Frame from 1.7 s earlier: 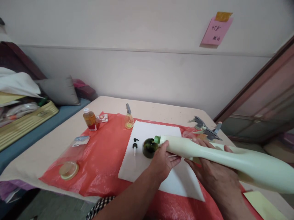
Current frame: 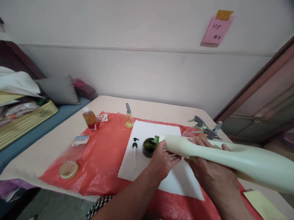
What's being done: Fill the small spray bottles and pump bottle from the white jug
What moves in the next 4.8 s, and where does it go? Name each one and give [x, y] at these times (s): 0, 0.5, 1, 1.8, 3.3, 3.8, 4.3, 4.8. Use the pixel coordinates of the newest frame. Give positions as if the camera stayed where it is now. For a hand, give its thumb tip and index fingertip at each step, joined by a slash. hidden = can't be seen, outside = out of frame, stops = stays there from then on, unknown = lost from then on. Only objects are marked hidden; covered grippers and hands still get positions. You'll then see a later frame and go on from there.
large white plastic jug: [225, 158] [226, 158] [227, 159] [228, 159] [231, 160] [228, 159] [227, 158] [226, 158]
right hand: [187, 153]/[189, 139] [188, 154]/[189, 139] [188, 153]/[190, 140] [190, 154]/[191, 139] stops

